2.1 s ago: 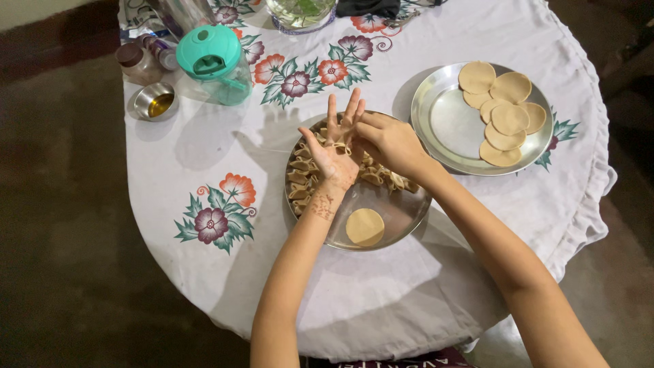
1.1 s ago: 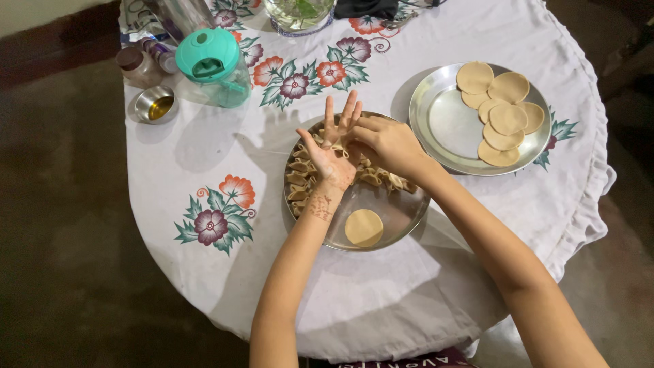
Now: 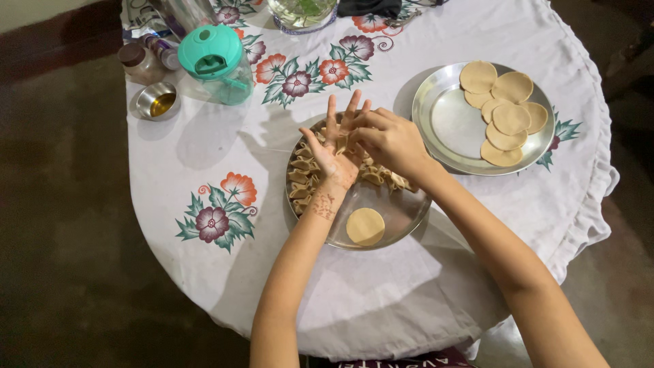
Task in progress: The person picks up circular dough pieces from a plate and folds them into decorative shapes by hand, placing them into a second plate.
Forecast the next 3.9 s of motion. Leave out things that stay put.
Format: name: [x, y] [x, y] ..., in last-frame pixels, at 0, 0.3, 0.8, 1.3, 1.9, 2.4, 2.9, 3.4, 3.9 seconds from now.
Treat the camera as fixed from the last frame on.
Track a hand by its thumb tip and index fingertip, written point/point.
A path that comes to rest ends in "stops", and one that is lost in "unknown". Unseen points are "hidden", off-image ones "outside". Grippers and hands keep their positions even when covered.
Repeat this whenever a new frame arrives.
folded dough piece: [342, 146] [339, 146] [339, 144] [342, 141] [347, 142] [348, 138] [344, 167] [330, 199] [326, 205]
left hand: [295, 126]/[332, 92] [291, 130]/[325, 93] [290, 131]/[322, 94] [292, 129]/[327, 91] [294, 127]/[330, 90] [292, 127]/[327, 90] [268, 109]/[288, 79] [257, 113]/[278, 85] [256, 117]/[275, 88]
right hand: [360, 144]/[355, 140] [349, 156]/[350, 144] [347, 150]/[344, 136] [355, 146]/[353, 134] [361, 145]/[354, 128] [354, 143]/[353, 134] [348, 166]/[349, 156] [340, 193]/[330, 195] [338, 197]/[327, 200]

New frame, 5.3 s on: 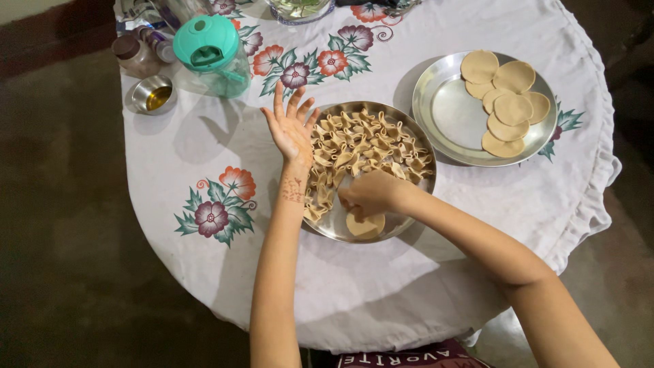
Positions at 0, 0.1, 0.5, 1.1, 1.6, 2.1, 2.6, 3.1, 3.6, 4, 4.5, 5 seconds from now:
round dough piece: [365, 222] [364, 221] [366, 217] [356, 189] [361, 142] [348, 109] [354, 103] [355, 109] [347, 107] [345, 108] [345, 106] [351, 102]
left hand: [261, 109]/[279, 82] [264, 107]/[282, 82] [279, 102]/[296, 82] [288, 99]/[301, 82] [333, 129]/[354, 124] [342, 109]/[341, 108] [337, 109]/[336, 96] [355, 128]/[344, 94] [347, 114]/[338, 102] [345, 113]/[338, 104] [343, 111]/[337, 105] [340, 111]/[336, 100]
right hand: [358, 216]/[350, 205] [360, 219]/[352, 211] [362, 216]/[361, 212] [357, 178]/[353, 178] [370, 132]/[360, 130] [355, 110]/[352, 100] [363, 94]/[358, 93] [365, 102]/[360, 97] [361, 103]/[353, 102] [363, 107]/[352, 104] [358, 110]/[351, 100] [366, 102]/[364, 92]

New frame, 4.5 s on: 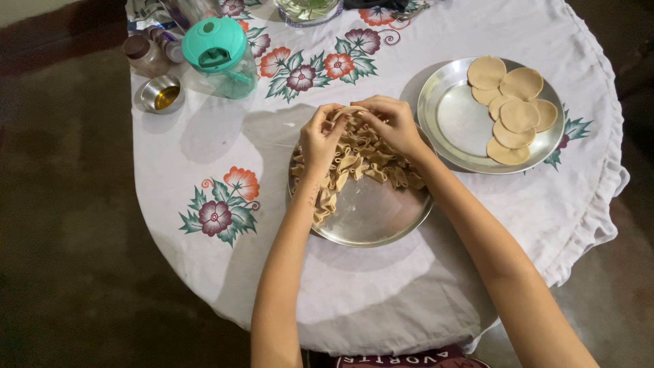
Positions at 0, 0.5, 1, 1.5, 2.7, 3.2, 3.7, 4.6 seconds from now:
right hand: [362, 114]/[355, 104] [370, 106]/[368, 96] [371, 109]/[368, 104] [369, 110]/[366, 104] [362, 118]/[359, 111] [361, 118]/[358, 111] [360, 117]/[360, 112] [360, 117]/[357, 107]

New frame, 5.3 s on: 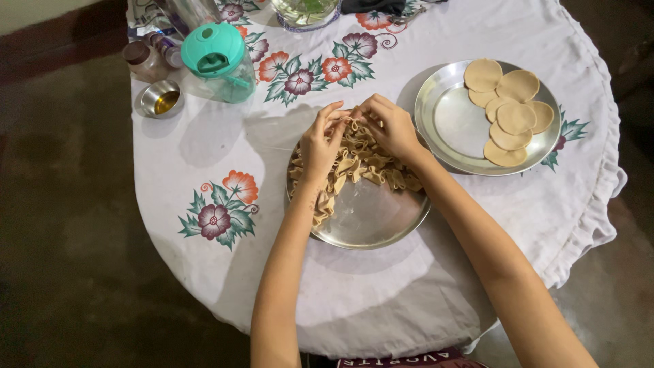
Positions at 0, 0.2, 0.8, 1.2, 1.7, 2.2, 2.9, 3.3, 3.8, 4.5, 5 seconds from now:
round dough piece: [353, 120] [351, 120] [349, 121] [348, 125] [338, 142] [336, 143] [336, 142] stops
left hand: [344, 120]/[340, 104] [343, 120]/[339, 103] [344, 118]/[338, 103] [304, 107]/[317, 93] [290, 120]/[326, 96] [291, 120]/[328, 95] [291, 122]/[322, 98] [284, 125]/[317, 97] [277, 128]/[306, 94] [276, 127]/[310, 90] [275, 124]/[312, 86]
right hand: [357, 120]/[359, 113] [358, 121]/[360, 114] [358, 120]/[357, 113] [359, 121]/[359, 116] [347, 140]/[347, 134] [346, 142]/[345, 136] [353, 141]/[343, 135] [345, 149]/[342, 135] [342, 145]/[337, 126] [338, 144]/[332, 132] [341, 138]/[337, 135]

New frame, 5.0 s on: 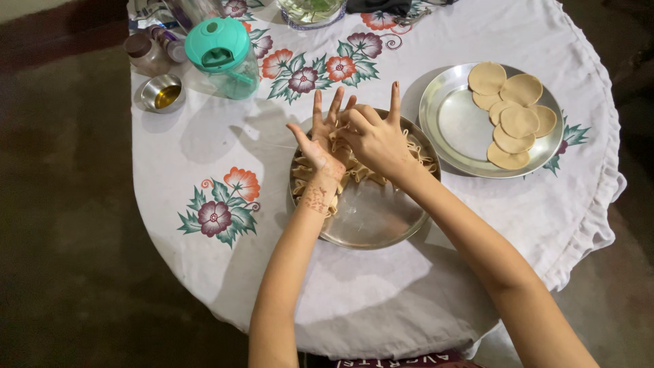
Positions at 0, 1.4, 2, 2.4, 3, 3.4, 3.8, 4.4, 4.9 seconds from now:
round dough piece: [338, 137] [339, 135] [350, 195] [349, 192] [374, 175] stops
deep steel plate of folded dough shapes: [365, 179] [365, 179] [365, 179] [365, 179] [366, 179] [362, 176] [362, 172] [357, 167] [370, 184]
left hand: [280, 121]/[318, 84] [284, 120]/[317, 87] [280, 103]/[291, 87] [320, 110]/[318, 99] [303, 128]/[314, 117] [293, 143]/[294, 136] [302, 128]/[305, 112] [282, 150]/[275, 155] [292, 135]/[285, 135]
right hand: [346, 136]/[342, 134] [348, 139]/[341, 132] [356, 191]/[347, 193] [356, 192]/[352, 186] [361, 142]/[361, 136] [422, 126]/[428, 125] [435, 146]/[436, 147] [415, 139]/[414, 124] [388, 127]/[377, 112]

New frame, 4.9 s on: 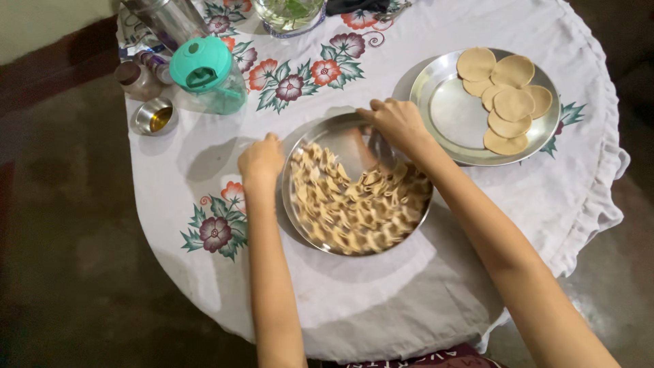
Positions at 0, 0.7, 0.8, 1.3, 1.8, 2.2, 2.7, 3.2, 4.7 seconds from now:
steel plate of flat dough rounds: [484, 107] [481, 103] [476, 104] [434, 86] [424, 82] [430, 87] [433, 86] [440, 91] [444, 98]
left hand: [280, 142]/[274, 143] [298, 140]/[295, 142] [299, 141]/[294, 143] [296, 142]/[292, 143] stops
right hand: [373, 125]/[361, 112] [389, 104]/[402, 98] [387, 103]/[399, 97] [365, 113]/[365, 102] [393, 116]/[394, 103] [418, 132]/[422, 128] [493, 70]/[495, 56] [511, 101]/[520, 113] [486, 72]/[501, 44]

